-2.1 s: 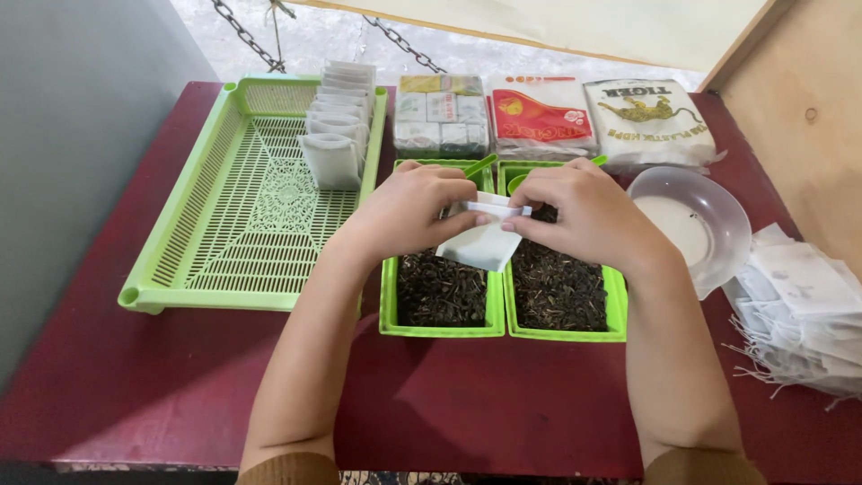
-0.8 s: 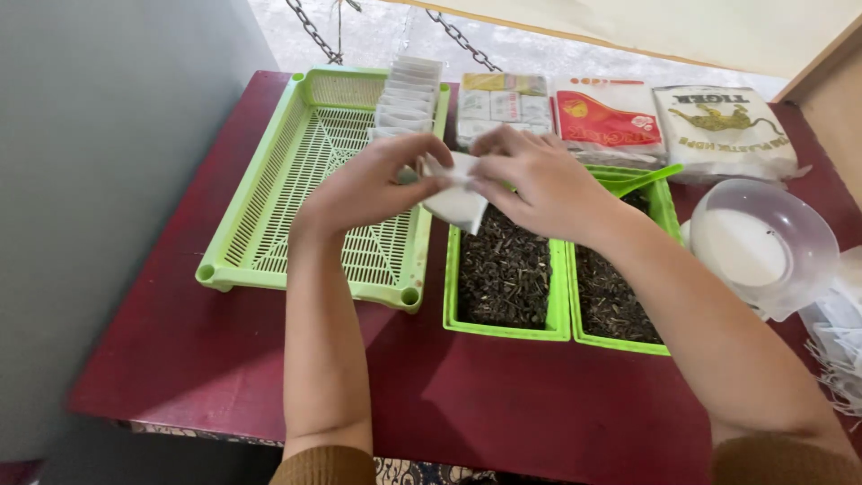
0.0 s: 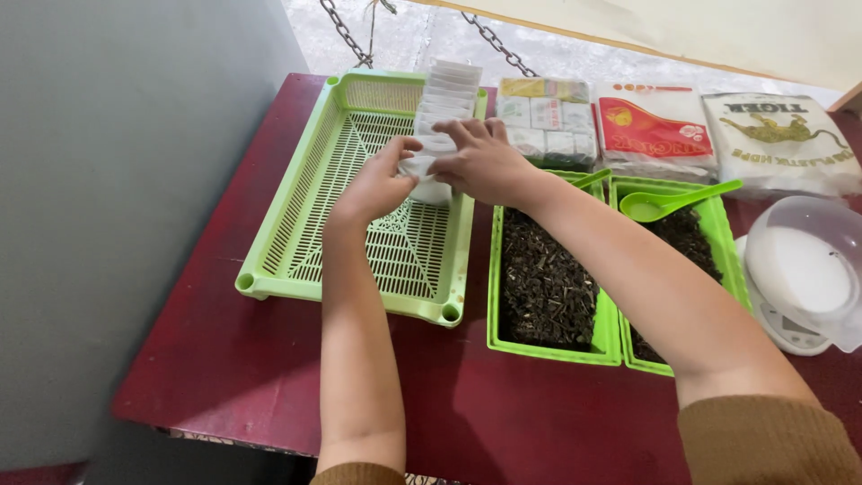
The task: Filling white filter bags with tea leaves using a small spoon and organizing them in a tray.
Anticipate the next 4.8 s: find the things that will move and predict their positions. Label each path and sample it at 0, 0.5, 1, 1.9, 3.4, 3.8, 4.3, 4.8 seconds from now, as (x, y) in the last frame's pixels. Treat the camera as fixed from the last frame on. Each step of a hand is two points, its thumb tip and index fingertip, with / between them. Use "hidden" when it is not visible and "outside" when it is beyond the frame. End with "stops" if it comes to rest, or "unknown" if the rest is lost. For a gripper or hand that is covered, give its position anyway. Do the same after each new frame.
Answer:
left hand: (422, 188)/(428, 150) (417, 186)/(426, 148) (413, 184)/(421, 147) (414, 177)/(415, 140) outside outside outside outside
right hand: (435, 181)/(436, 171) (447, 177)/(448, 162) (446, 167)/(449, 161) (482, 160)/(474, 150) outside outside outside outside

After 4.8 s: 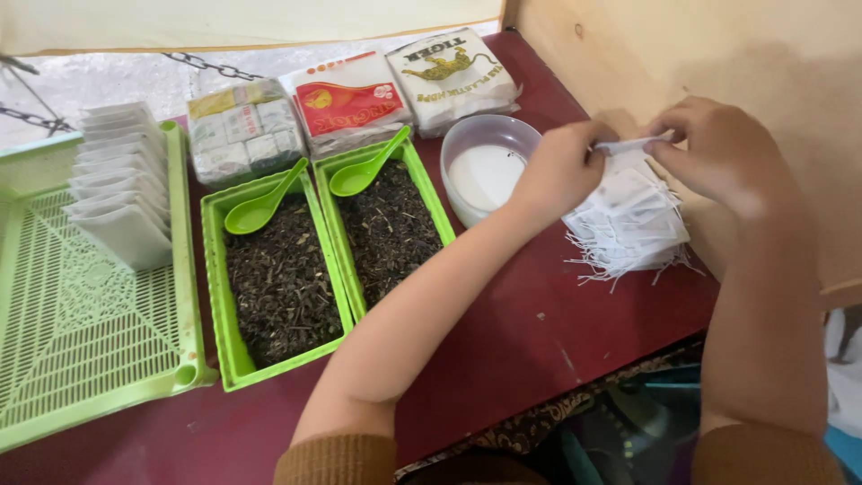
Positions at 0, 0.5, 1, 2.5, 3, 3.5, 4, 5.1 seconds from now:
white filter bag: (628, 152) (370, 176) (294, 244) (306, 240) (297, 236) (300, 223) (302, 217) (300, 215)
left hand: (592, 155)/(614, 147) (347, 160)/(338, 163) (254, 227)/(248, 225) (284, 254)/(285, 221) (289, 265)/(279, 175) (294, 267)/(287, 204) (288, 261)/(283, 221) (279, 253)/(282, 210)
right hand: (651, 144)/(647, 145) (386, 159)/(385, 149) (296, 217)/(283, 214) (312, 242)/(330, 235) (316, 243)/(321, 239) (317, 236)/(325, 230) (319, 233)/(328, 227) (320, 229)/(335, 222)

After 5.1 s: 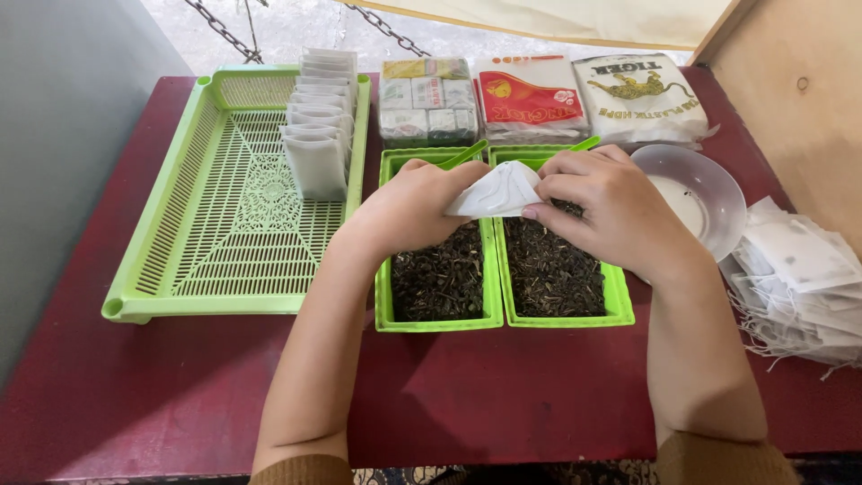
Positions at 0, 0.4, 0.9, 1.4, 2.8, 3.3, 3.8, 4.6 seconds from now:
white filter bag: (496, 193) (498, 213) (508, 227) (502, 225) (496, 218) (499, 216) (505, 192) (518, 176)
left hand: (466, 222)/(483, 183) (512, 226)/(532, 171) (496, 208)/(488, 202) (492, 218)/(478, 208) (466, 194)/(493, 190) (471, 198)/(499, 188) (483, 215)/(510, 127) (517, 226)/(521, 124)
right hand: (529, 211)/(546, 209) (527, 220)/(541, 215) (529, 221)/(533, 217) (529, 223)/(538, 214) (528, 230)/(544, 222) (529, 229)/(548, 219) (529, 208)/(550, 207) (504, 204)/(540, 218)

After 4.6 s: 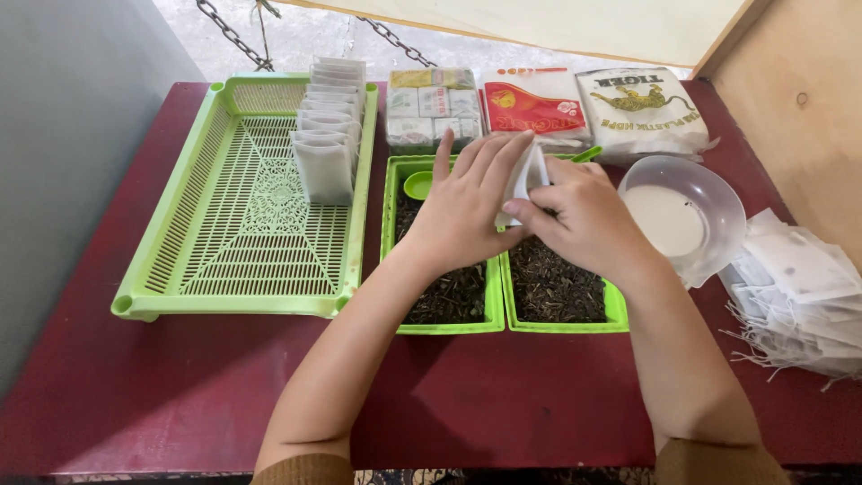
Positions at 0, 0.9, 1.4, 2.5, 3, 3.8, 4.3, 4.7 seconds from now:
white filter bag: (524, 183) (503, 203) (480, 210) (481, 212) stops
green plastic spoon: (582, 158) (582, 158) (541, 175) (546, 176) (553, 202) (554, 216) (556, 218) (565, 215)
left hand: (522, 232)/(528, 133) (503, 233)/(513, 168) (495, 235)/(497, 188) (495, 237)/(496, 190) (497, 238)/(498, 193) stops
right hand: (510, 210)/(544, 225) (523, 211)/(513, 192) (563, 175)/(566, 150) (554, 166)/(550, 159) (569, 183)/(568, 166) (560, 207)/(555, 195) (573, 189)/(563, 186) (598, 170)/(583, 172)

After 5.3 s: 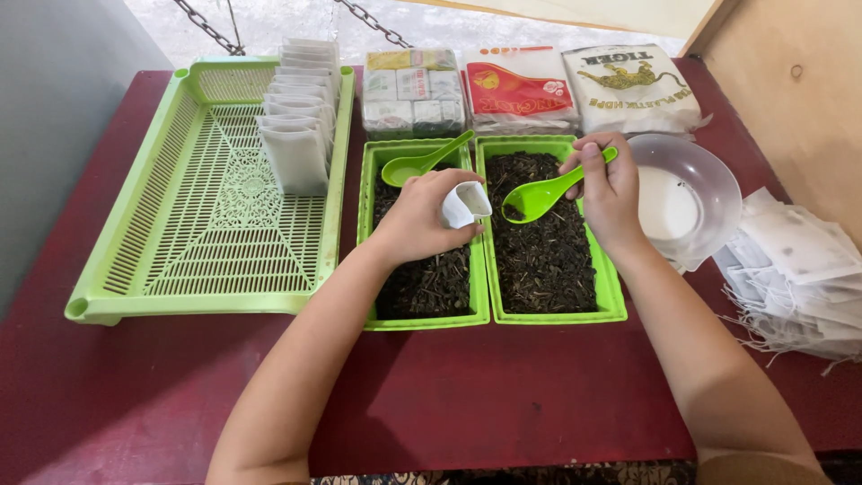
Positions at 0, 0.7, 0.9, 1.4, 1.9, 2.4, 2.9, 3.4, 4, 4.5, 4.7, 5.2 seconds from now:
white filter bag: (465, 206) (460, 208) (459, 208) (461, 200) (463, 202) (464, 203) (464, 205) (465, 206) (460, 209) (454, 195) stops
green plastic spoon: (552, 190) (532, 186) (515, 194) (537, 169) (544, 163) (537, 192) (545, 195) (556, 182) (528, 187) (500, 187) (497, 185) (548, 151)
right hand: (594, 142)/(579, 147) (580, 154)/(566, 164) (544, 187)/(536, 190) (588, 175)/(569, 175) (560, 156)/(557, 165) (556, 167)/(549, 180) (569, 157)/(556, 179) (603, 137)/(587, 158) (579, 158)/(564, 173) (524, 211)/(505, 199) (526, 212)/(508, 199) (601, 156)/(575, 156)

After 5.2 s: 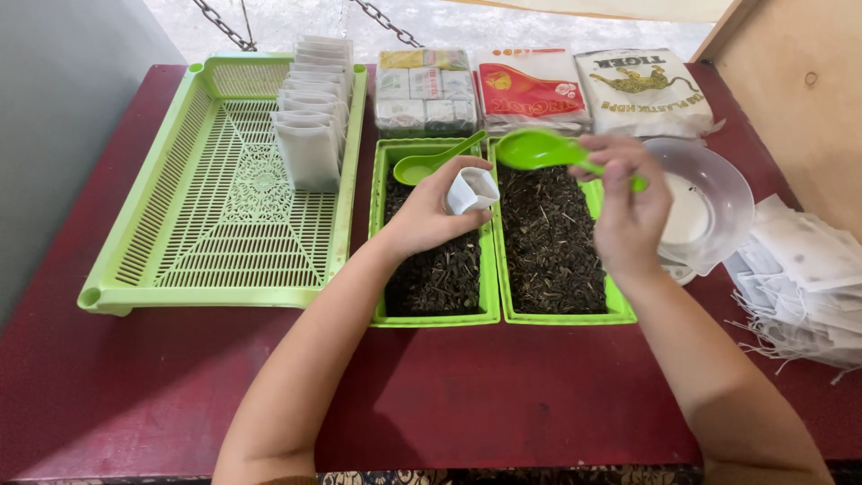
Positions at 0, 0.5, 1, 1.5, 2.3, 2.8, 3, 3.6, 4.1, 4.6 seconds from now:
white filter bag: (470, 193) (473, 195) (473, 196) (473, 196) (469, 200) (472, 197) (462, 189) (452, 199) (455, 200) (463, 205)
green plastic spoon: (563, 152) (581, 183) (562, 180) (576, 176) (539, 186) (516, 179) (554, 154) (554, 179) (557, 194) (574, 170)
left hand: (487, 219)/(490, 169) (488, 223)/(492, 174) (488, 226)/(493, 177) (490, 225)/(494, 175) (490, 225)/(495, 174) (489, 222)/(490, 171) (486, 204)/(486, 162) (461, 172)/(482, 158) (469, 174)/(486, 159) (485, 197)/(488, 161)
right hand: (617, 158)/(589, 158) (602, 145)/(591, 156) (581, 155)/(574, 164) (615, 137)/(600, 152) (584, 175)/(566, 186) (546, 230)/(535, 219) (599, 179)/(581, 176) (580, 160)/(568, 166) (590, 152)/(576, 164) (642, 127)/(614, 146)

